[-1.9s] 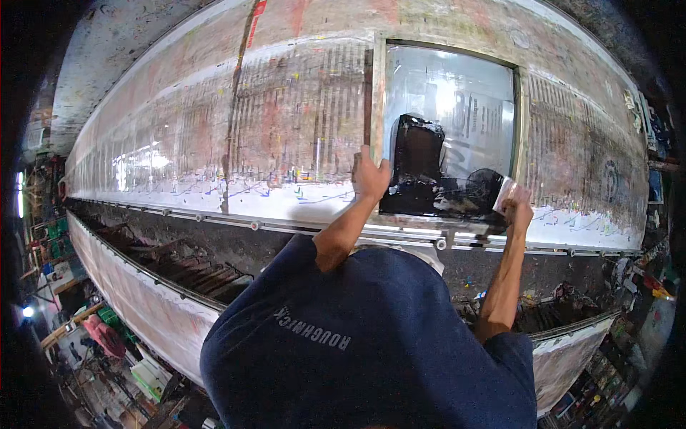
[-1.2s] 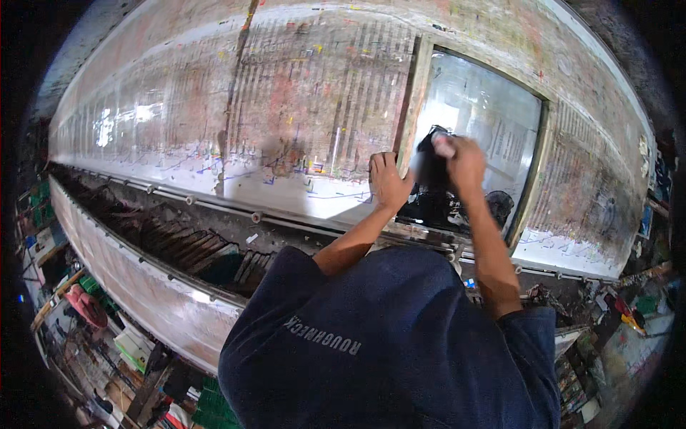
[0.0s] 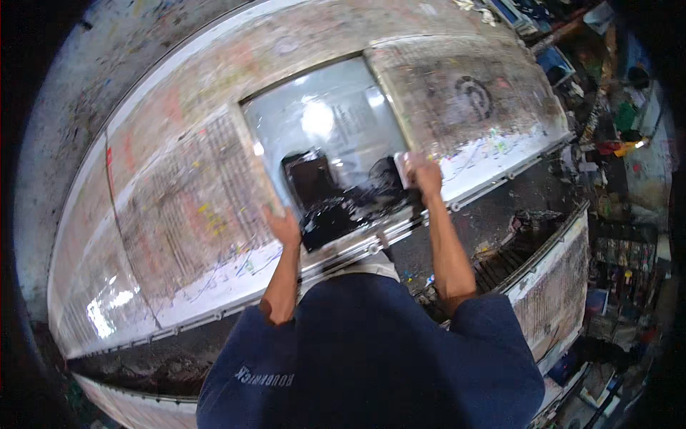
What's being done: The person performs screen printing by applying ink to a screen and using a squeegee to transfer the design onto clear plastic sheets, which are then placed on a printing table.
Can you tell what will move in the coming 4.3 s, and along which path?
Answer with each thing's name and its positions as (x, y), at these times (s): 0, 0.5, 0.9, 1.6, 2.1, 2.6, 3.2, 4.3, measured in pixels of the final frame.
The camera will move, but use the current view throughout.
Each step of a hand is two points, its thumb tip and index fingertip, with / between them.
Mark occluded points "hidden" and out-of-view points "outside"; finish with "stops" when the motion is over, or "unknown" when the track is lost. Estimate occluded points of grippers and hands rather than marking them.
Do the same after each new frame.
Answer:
wooden screen printing frame: (330, 150) (331, 159) (327, 155) (360, 132) (408, 122) (405, 118) (409, 121) (471, 104)
small pink squeegee: (404, 168) (333, 201) (316, 218) (435, 157) (471, 152) (386, 130) (408, 168) (487, 145)
left hand: (286, 205)/(266, 203) (288, 213)/(271, 210) (290, 212)/(277, 211) (313, 188)/(299, 187) (368, 173)/(351, 169) (372, 173)/(359, 173) (377, 169)/(362, 168) (443, 141)/(430, 140)
right hand: (416, 168)/(413, 164) (347, 200)/(338, 192) (329, 214)/(319, 211) (444, 150)/(439, 147) (478, 150)/(472, 146) (398, 128)/(387, 124) (420, 167)/(410, 161) (498, 143)/(492, 144)

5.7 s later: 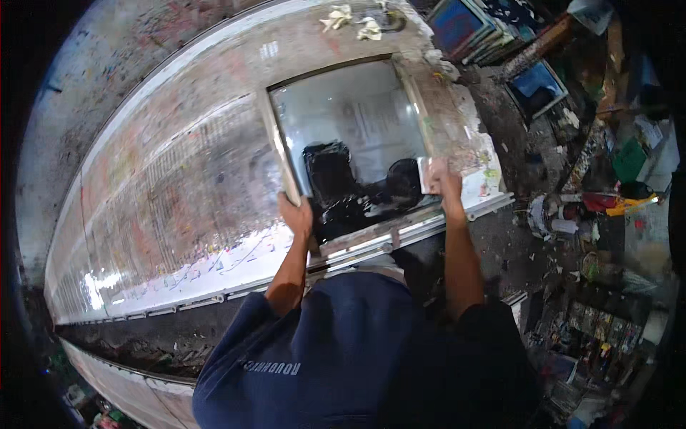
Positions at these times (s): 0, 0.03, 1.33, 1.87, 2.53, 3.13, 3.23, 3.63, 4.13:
wooden screen printing frame: (354, 148) (352, 150) (354, 150) (431, 120) (434, 124) (441, 123) (441, 122) (441, 123) (436, 125)
small pink squeegee: (431, 176) (429, 181) (337, 210) (492, 144) (460, 157) (436, 125) (423, 115) (420, 168) (450, 139)
left hand: (298, 196)/(285, 193) (300, 198)/(287, 196) (307, 198)/(291, 197) (383, 160)/(367, 157) (387, 167)/(375, 168) (395, 167)/(382, 164) (397, 165)/(385, 164) (384, 157)/(385, 167) (385, 156)/(374, 164)
right hand: (433, 173)/(433, 170) (434, 177)/(435, 172) (353, 204)/(343, 199) (499, 134)/(491, 143) (469, 171)/(469, 163) (436, 134)/(440, 126) (428, 125)/(431, 117) (433, 171)/(423, 163) (451, 146)/(451, 135)

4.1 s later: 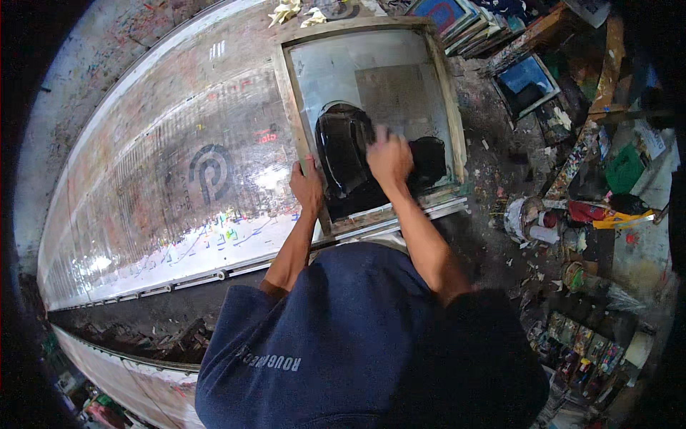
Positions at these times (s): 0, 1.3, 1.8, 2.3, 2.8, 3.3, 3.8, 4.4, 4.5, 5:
wooden screen printing frame: (373, 120) (372, 122) (373, 123) (373, 126) (367, 122) (369, 124) (373, 122) (375, 108) (376, 98) (369, 57)
small pink squeegee: (381, 136) (348, 206) (451, 170) (435, 170) (347, 170) (343, 178) (357, 176) (375, 209) stops
left hand: (309, 156)/(304, 164) (314, 156)/(306, 164) (316, 163)/(300, 164) (320, 168)/(304, 168) (313, 169)/(307, 173) (318, 165)/(305, 170) (319, 168)/(305, 166) (318, 169)/(304, 172) (314, 163)/(299, 165) (258, 137)/(232, 135)
right hand: (381, 143)/(382, 132) (363, 205)/(353, 198) (452, 165)/(456, 155) (434, 170)/(433, 164) (360, 168)/(351, 165) (361, 180)/(352, 173) (372, 185)/(368, 175) (455, 141)/(464, 142) (466, 135)/(465, 140) (512, 119)/(499, 114)

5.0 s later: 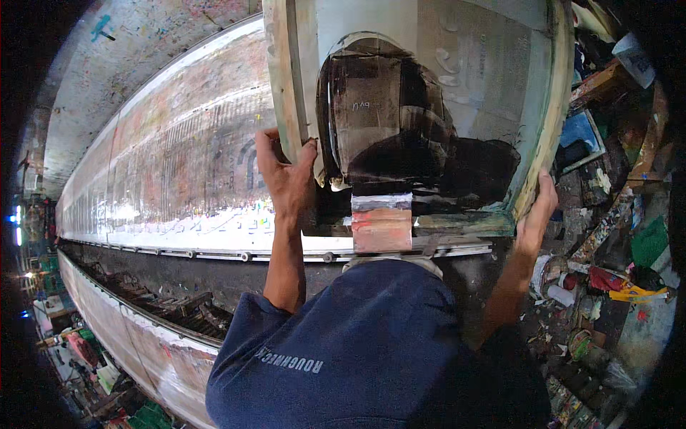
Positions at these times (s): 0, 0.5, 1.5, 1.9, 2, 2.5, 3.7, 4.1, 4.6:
wooden screen printing frame: (423, 91) (494, 142) (587, 195) (589, 145) (582, 128) (537, 40) (382, 11) (394, 27) (402, 33)
left hand: (312, 141)/(290, 134) (382, 154)/(361, 134) (546, 197)/(537, 183) (550, 150)/(539, 139) (547, 136)/(535, 124) (504, 61)/(488, 56) (424, 52)/(426, 64) (437, 32)/(442, 43) (437, 36)/(453, 50)
right hand: (547, 172)/(536, 165) (570, 242)/(563, 232) (598, 288)/(604, 280) (612, 228)/(616, 217) (614, 207)/(613, 203) (578, 83)/(569, 83) outside (320, 19)/(318, 27) (323, 22)/(321, 31)

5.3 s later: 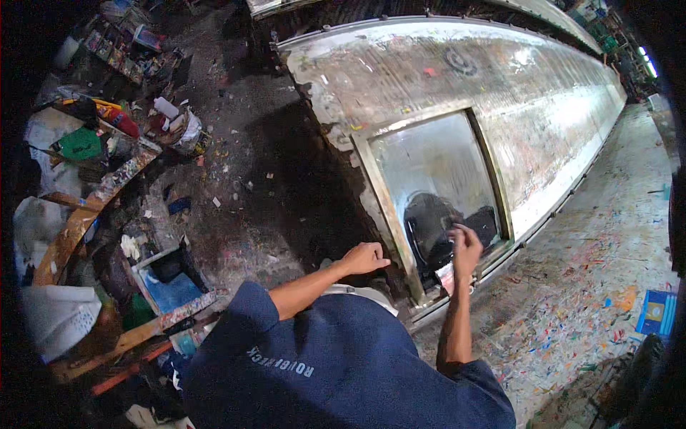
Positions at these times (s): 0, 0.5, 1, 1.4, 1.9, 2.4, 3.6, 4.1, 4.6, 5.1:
left hand: (388, 260)/(375, 257) (273, 186)/(286, 189) (203, 96)/(226, 82) (218, 18)/(221, 14) outside outside outside outside outside outside
right hand: (458, 230)/(456, 225) (266, 198)/(262, 183) (225, 102)/(223, 91) (245, 36)/(244, 47) outside (298, 3)/(300, 5) outside/(331, 1) outside outside/(332, 4) outside

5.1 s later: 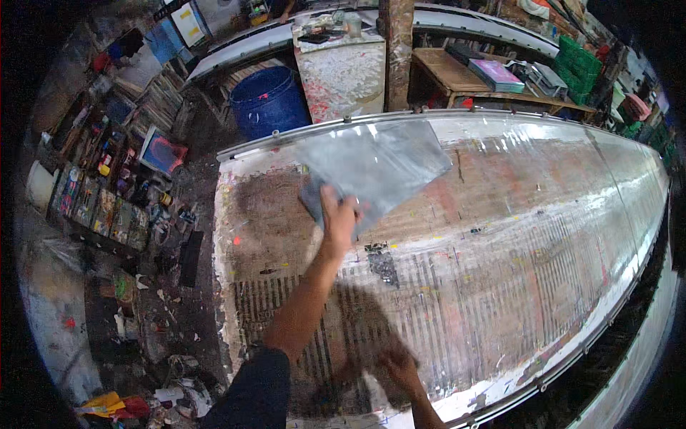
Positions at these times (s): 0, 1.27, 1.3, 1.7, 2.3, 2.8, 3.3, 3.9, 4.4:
bundle of clear plastic sheets: (373, 169) (374, 239) (373, 240) (370, 257) (375, 238) (368, 176) (357, 191) stops
clear plastic sheets: hidden hidden hidden (369, 203) (517, 329) (498, 377) outside (527, 404) (506, 326)
left hand: (353, 196)/(343, 189) (302, 254)/(306, 259) (298, 253)/(305, 258) (333, 262)/(305, 244) (334, 232)/(330, 222) (343, 218)/(333, 198) outside/(339, 415) (508, 394)/(516, 375) (456, 373)/(453, 360)
right hand: (384, 357)/(384, 351) (376, 279)/(373, 274) (378, 274)/(374, 269) (411, 201)/(407, 194) (572, 358)/(574, 338) (543, 394)/(552, 386) outside (566, 395)/(570, 373) (499, 375)/(508, 361)

